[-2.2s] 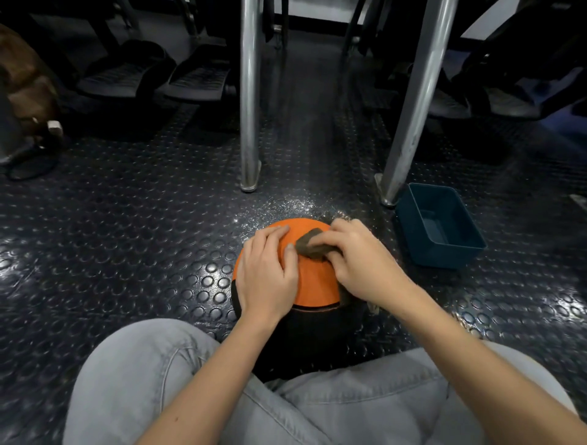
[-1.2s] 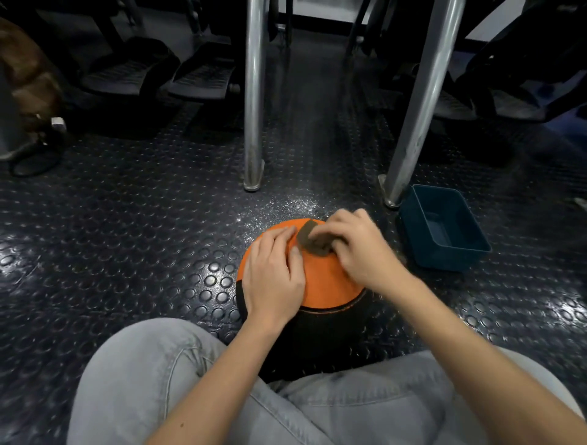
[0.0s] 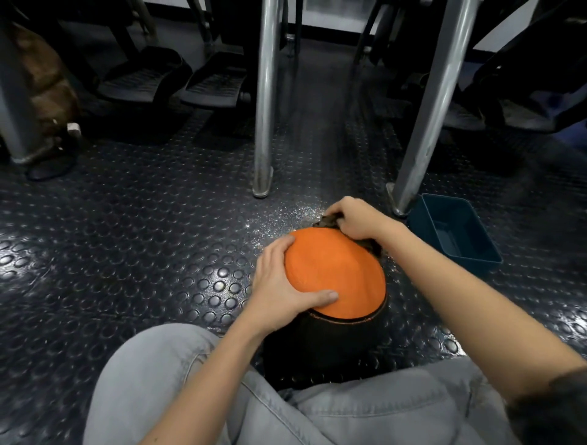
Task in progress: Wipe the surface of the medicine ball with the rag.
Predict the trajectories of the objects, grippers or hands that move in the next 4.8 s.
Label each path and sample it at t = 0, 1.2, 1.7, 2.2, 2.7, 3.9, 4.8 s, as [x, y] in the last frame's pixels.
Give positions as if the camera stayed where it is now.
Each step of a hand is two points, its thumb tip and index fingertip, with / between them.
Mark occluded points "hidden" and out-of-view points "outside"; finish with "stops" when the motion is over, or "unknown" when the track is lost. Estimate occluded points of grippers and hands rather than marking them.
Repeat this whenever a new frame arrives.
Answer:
orange and black medicine ball: [323, 295] [296, 273] [298, 269] [278, 256] [289, 261] [285, 261] [282, 260]
dark olive rag: [334, 223] [339, 280] [354, 272] [334, 265] [354, 264] [356, 269] [341, 237]
left hand: [340, 299]/[298, 230] [284, 231]/[258, 210] [320, 241]/[311, 225] [292, 225]/[289, 211] [312, 240]/[312, 223] [304, 240]/[304, 224] [301, 236]/[301, 223]
right hand: [345, 220]/[320, 219] [348, 268]/[334, 253] [362, 255]/[353, 239] [342, 258]/[332, 241] [369, 248]/[356, 230] [373, 260]/[361, 239] [361, 240]/[346, 220]

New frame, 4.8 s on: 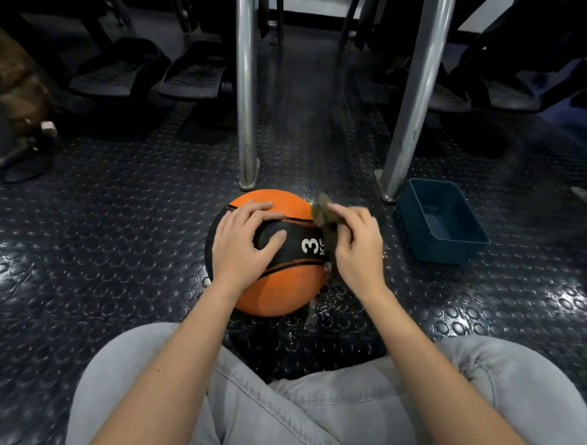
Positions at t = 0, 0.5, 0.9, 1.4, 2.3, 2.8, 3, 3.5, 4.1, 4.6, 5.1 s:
orange and black medicine ball: [266, 252] [266, 252] [266, 253] [267, 253] [266, 252] [265, 250] [266, 251] [265, 252] [260, 252] [271, 255] [311, 247]
dark olive rag: [327, 226] [311, 233] [308, 234] [334, 246] [305, 237] [311, 248] [323, 235] [318, 244] [310, 255] [336, 257] [380, 234]
left hand: [284, 227]/[284, 214] [284, 227]/[284, 214] [283, 227]/[283, 214] [285, 227]/[285, 212] [285, 221]/[283, 209] [286, 221]/[285, 208] [289, 223]/[287, 210] [287, 226]/[286, 212] [278, 230]/[276, 214] [218, 211]/[220, 240] [257, 229]/[283, 247]
right hand: [346, 228]/[330, 208] [335, 237]/[315, 223] [336, 238]/[313, 222] [347, 250]/[331, 232] [325, 245]/[302, 231] [326, 247]/[304, 232] [332, 231]/[314, 215] [329, 246]/[312, 227] [325, 246]/[306, 229] [334, 244]/[328, 240] [380, 221]/[372, 214]

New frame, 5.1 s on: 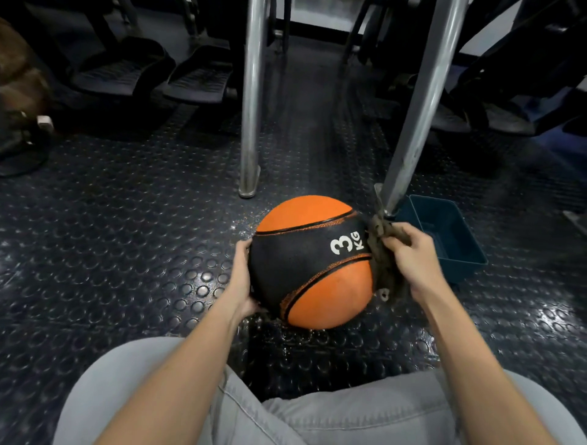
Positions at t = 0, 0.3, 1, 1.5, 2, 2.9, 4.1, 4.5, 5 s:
orange and black medicine ball: [313, 261] [313, 269] [300, 273] [307, 284] [301, 276] [287, 283] stops
dark olive rag: [383, 252] [359, 253] [327, 249] [373, 258] [370, 263] [300, 250] [343, 244] [351, 250] [356, 254]
left hand: [258, 240]/[283, 260] [270, 219]/[265, 208] [295, 235]/[296, 220] [314, 253]/[314, 236] [298, 241]/[299, 228] [285, 237]/[288, 218] [290, 243]/[290, 221] stops
right hand: [383, 239]/[376, 231] [368, 244]/[360, 231] [343, 241]/[325, 224] [375, 250]/[362, 237] [373, 244]/[365, 231] [336, 253]/[305, 239] [337, 236]/[322, 226] [355, 245]/[340, 235] [362, 244]/[348, 233]

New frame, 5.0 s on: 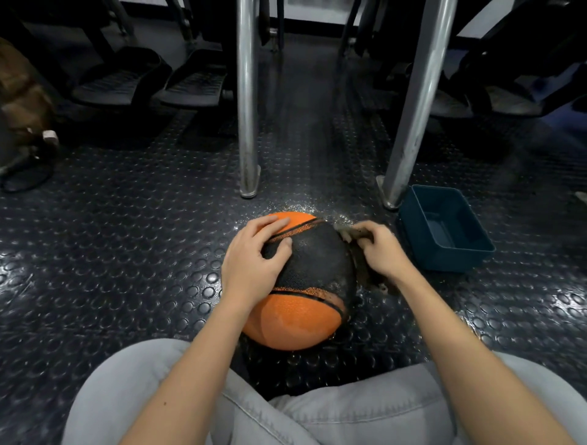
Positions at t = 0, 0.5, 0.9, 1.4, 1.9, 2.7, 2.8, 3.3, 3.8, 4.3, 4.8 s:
orange and black medicine ball: [290, 281] [273, 265] [277, 263] [278, 262] [276, 265] [278, 267] [277, 268] [274, 265] [275, 255] [294, 247] [298, 246]
dark olive rag: [358, 248] [344, 245] [337, 244] [329, 244] [327, 242] [285, 252] [290, 247] [293, 250] [303, 237] [353, 240] [321, 234]
left hand: [290, 236]/[291, 218] [245, 210]/[249, 201] [255, 207]/[257, 198] [254, 208]/[256, 198] [251, 212]/[253, 202] [260, 215]/[260, 204] [261, 214]/[262, 205] [252, 213]/[253, 202] [244, 197]/[242, 194] [275, 207]/[273, 191] [286, 211]/[281, 191]
right hand: [363, 237]/[349, 227] [365, 247]/[345, 224] [361, 254]/[339, 235] [355, 259]/[329, 235] [354, 255]/[322, 233] [317, 261]/[282, 244] [320, 253]/[285, 237] [320, 263]/[289, 243] [322, 250]/[300, 226] [366, 249]/[352, 223] [343, 249]/[322, 226]

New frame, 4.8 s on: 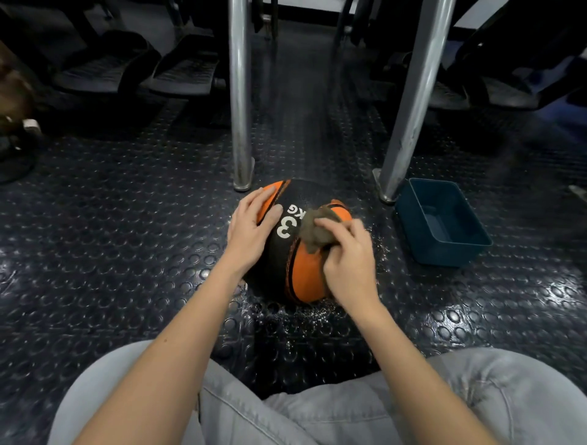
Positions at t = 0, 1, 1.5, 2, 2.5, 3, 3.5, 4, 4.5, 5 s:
dark olive rag: [319, 228] [318, 219] [315, 231] [320, 257] [331, 250] [332, 267] [332, 222] [340, 220] [319, 226] [349, 272]
left hand: [283, 205]/[277, 184] [297, 209]/[305, 183] [299, 212]/[305, 189] [301, 208]/[307, 186] [308, 206]/[315, 184] [294, 206]/[309, 185] [296, 208]/[310, 187] [297, 209]/[311, 188] [291, 211]/[306, 189] [289, 209]/[300, 189]
right hand: [341, 244]/[320, 220] [338, 234]/[321, 208] [337, 247]/[314, 220] [335, 274]/[310, 248] [349, 271]/[327, 243] [348, 292]/[327, 260] [355, 236]/[334, 210] [359, 237]/[342, 209] [339, 240]/[317, 215] [353, 267]/[345, 247]

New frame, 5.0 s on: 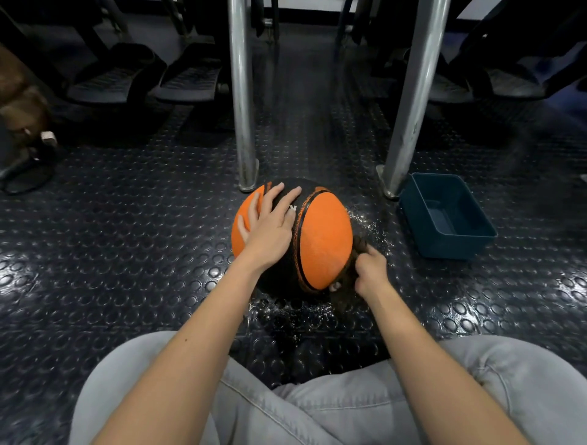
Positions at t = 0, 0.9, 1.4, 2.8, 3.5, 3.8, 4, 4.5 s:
dark olive rag: [352, 266] [327, 210] [315, 246] [350, 251] [341, 235] [355, 255] [348, 268] [313, 220]
left hand: [290, 206]/[301, 186] [309, 198]/[317, 180] [305, 194]/[313, 178] [291, 198]/[301, 179] stops
right hand: [356, 261]/[347, 242] [348, 221]/[328, 197] [334, 237]/[335, 208] [361, 245]/[366, 230] [351, 237]/[351, 216] [359, 257]/[360, 243] [356, 261]/[352, 248] [325, 238]/[313, 217]

